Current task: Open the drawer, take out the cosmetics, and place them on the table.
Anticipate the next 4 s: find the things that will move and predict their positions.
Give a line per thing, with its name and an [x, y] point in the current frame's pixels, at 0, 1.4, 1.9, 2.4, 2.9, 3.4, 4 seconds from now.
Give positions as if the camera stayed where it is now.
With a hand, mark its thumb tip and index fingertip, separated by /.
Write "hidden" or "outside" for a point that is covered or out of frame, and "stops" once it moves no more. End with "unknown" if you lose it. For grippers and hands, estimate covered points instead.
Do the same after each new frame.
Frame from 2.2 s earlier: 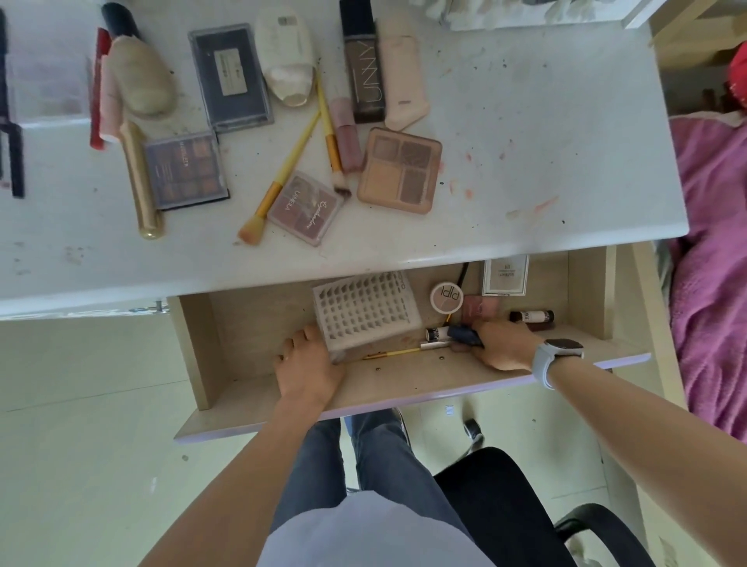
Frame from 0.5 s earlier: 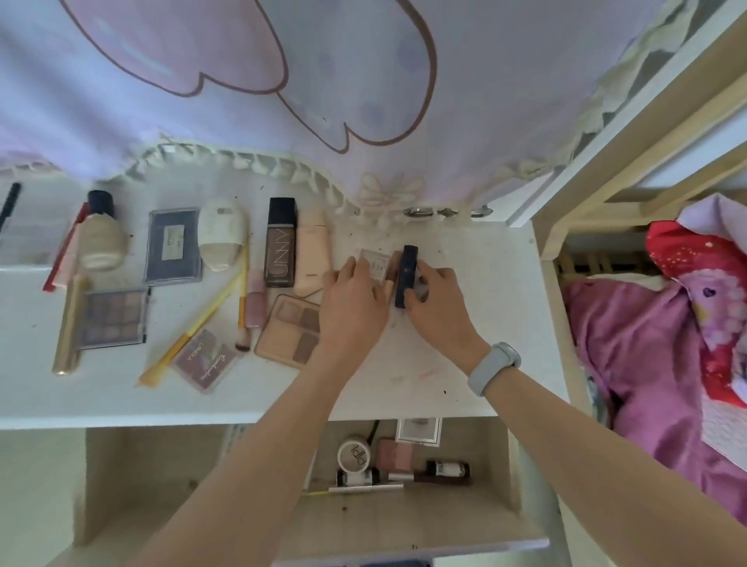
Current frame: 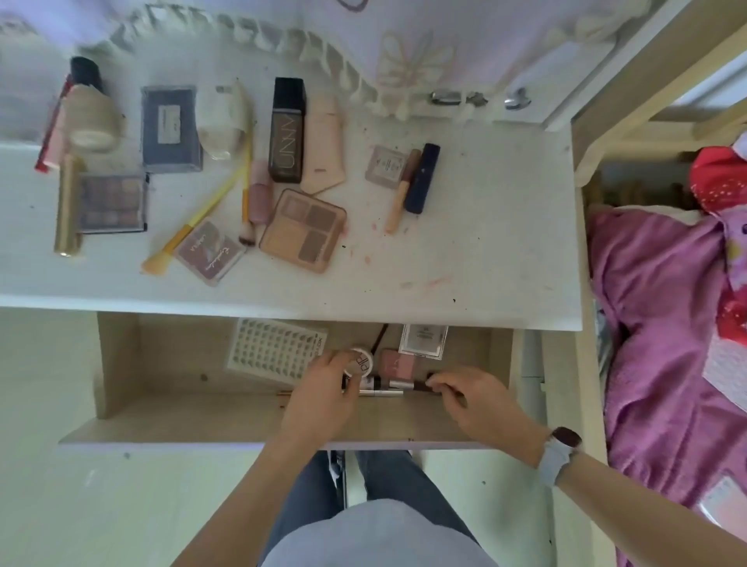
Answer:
small white tube with black cap: [364, 382] [369, 364] [371, 202] [379, 201] [385, 195] [360, 196] [356, 193]
small white tube with black cap: [433, 381] [435, 369] [468, 218] [440, 218] [436, 219] [433, 215] [433, 201]
slim brown lip gloss tube: [414, 386] [420, 371] [447, 229] [415, 212] stops
left hand: [355, 375]/[360, 353] [384, 373]/[367, 376] [385, 194]/[360, 201] [375, 231]/[365, 196] [387, 237]/[368, 210] [395, 246]/[376, 210] [382, 349]/[389, 335]
right hand: [441, 388]/[425, 384] [420, 381]/[422, 382] [453, 202]/[455, 215] [444, 210]/[458, 184] [440, 234]/[445, 199] [424, 241]/[430, 196] [447, 296]/[440, 278]

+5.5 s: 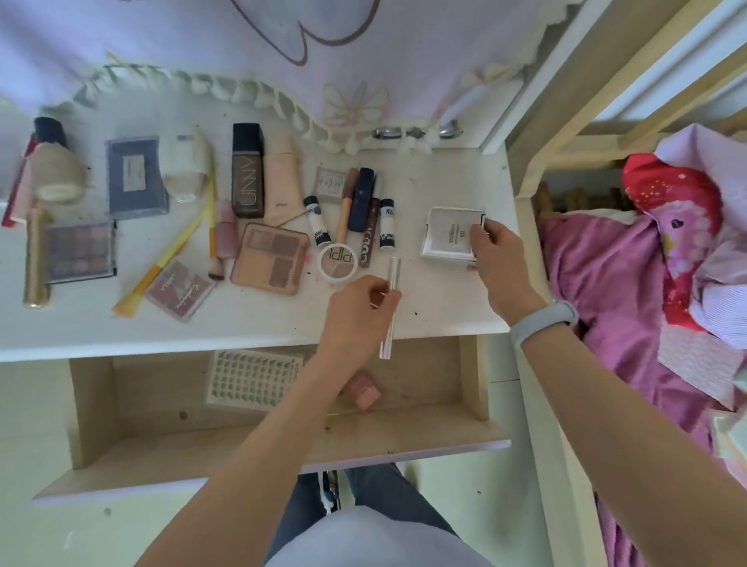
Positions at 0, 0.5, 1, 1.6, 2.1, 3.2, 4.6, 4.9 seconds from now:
slim silver makeup pen: [390, 307] [422, 220] [405, 234] stops
white and silver square compact: [453, 234] [453, 195] stops
clear false eyelash tray: [254, 379] [254, 379] [254, 379] [253, 373] [240, 390] outside outside outside
small pink square blush case: [363, 392] [363, 392] [363, 392] [362, 396] [361, 398] [141, 343] outside outside
black and gold eye brush: [352, 358] [352, 358] [352, 358] [349, 365] [349, 382] [152, 310] outside outside
left hand: [397, 285]/[394, 285] [429, 237]/[410, 226] [351, 384]/[355, 370] [267, 408]/[281, 347] [240, 418]/[252, 370] outside outside outside
right hand: [474, 226]/[460, 227] [483, 228]/[476, 206] [404, 280]/[404, 244] [372, 407]/[356, 381] [372, 411]/[376, 383] [165, 317]/[145, 303] outside outside

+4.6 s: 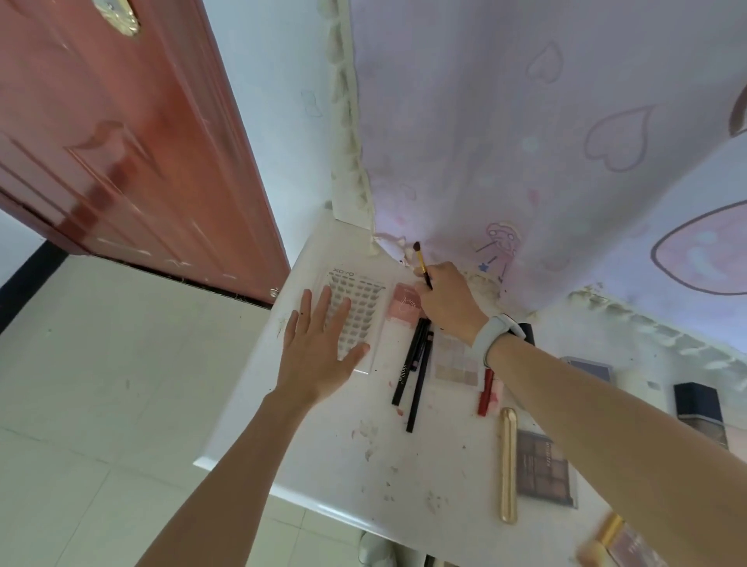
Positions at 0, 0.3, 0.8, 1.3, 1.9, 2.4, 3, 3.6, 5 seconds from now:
black and gold eye brush: [424, 268] [436, 290] [383, 367] stops
thin yellow makeup brush: outside outside outside outside outside outside outside [445, 447] [473, 469]
left hand: [365, 344]/[345, 292] [351, 338]/[335, 300] [352, 421]/[330, 390] outside outside outside outside [424, 519]/[400, 471] outside
right hand: [418, 282]/[416, 292] [418, 297]/[414, 289] [404, 362]/[402, 342] outside outside outside outside [460, 445]/[438, 424] outside

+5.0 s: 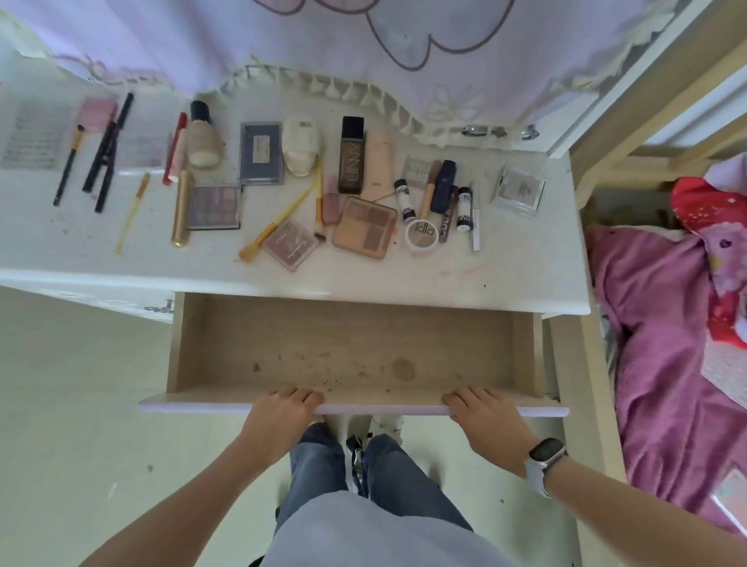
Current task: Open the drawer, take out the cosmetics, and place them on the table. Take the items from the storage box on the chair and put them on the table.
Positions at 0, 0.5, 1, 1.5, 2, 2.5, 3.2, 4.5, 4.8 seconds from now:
wooden drawer with lilac front: [356, 357] [356, 336] [358, 305] [353, 314] hidden hidden hidden hidden hidden
left hand: [293, 454]/[308, 425] [306, 384]/[312, 326] [306, 324]/[316, 284] [223, 261]/[222, 230] outside outside unknown
right hand: [468, 427]/[454, 411] [458, 380]/[463, 325] [456, 339]/[467, 280] [310, 242]/[313, 247] outside outside unknown

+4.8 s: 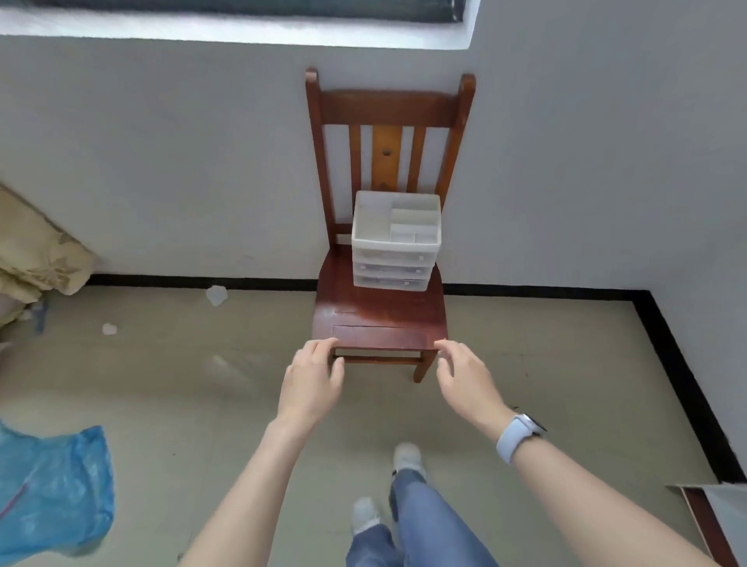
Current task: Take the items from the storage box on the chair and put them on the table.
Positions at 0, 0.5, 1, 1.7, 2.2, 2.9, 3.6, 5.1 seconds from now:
clear plastic organizer drawer: [391, 283] [391, 283] [395, 283] [396, 294] [395, 293] [394, 291] [393, 282] [397, 249]
pink rounded powder compact: hidden hidden hidden [378, 276] [378, 276] [378, 276] [378, 276] [424, 285]
black eyebrow pencil with clear cap: hidden hidden hidden [398, 261] [398, 261] [396, 264] [377, 256] [436, 257]
small beige bottle with dark cap: hidden hidden hidden [420, 257] [414, 266] [410, 270] [392, 274] [441, 281]
left hand: [336, 360]/[334, 342] [360, 263]/[359, 241] [365, 261]/[362, 247] [349, 302]/[359, 299] [355, 294]/[363, 293] [353, 302]/[361, 296] [358, 297]/[351, 287] [357, 259]/[374, 243]
right hand: [444, 360]/[435, 344] [407, 267]/[407, 265] [394, 277]/[395, 263] [409, 285]/[404, 284] [400, 284]/[419, 274] [408, 300]/[411, 288] [388, 277]/[395, 276] [433, 286]/[432, 291]

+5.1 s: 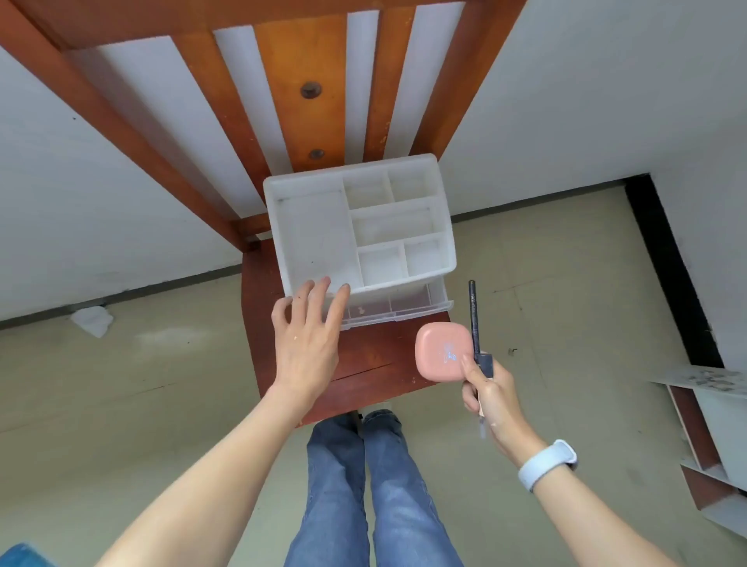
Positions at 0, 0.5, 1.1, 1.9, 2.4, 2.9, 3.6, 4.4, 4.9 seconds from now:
clear plastic organizer drawer: [385, 306] [380, 323] [380, 323] hidden hidden hidden hidden hidden hidden
pink rounded powder compact: [444, 352] [452, 342] [637, 464] hidden hidden hidden hidden hidden hidden
black eyebrow pencil with clear cap: [475, 333] [495, 326] outside hidden hidden hidden hidden hidden hidden
small beige bottle with dark cap: [486, 367] [499, 363] outside hidden hidden hidden hidden hidden hidden
left hand: [309, 327]/[333, 288] [346, 314]/[346, 290] [657, 453]/[655, 436] unknown
right hand: [461, 356]/[464, 371] [471, 348]/[472, 360] [707, 520]/[696, 505] unknown

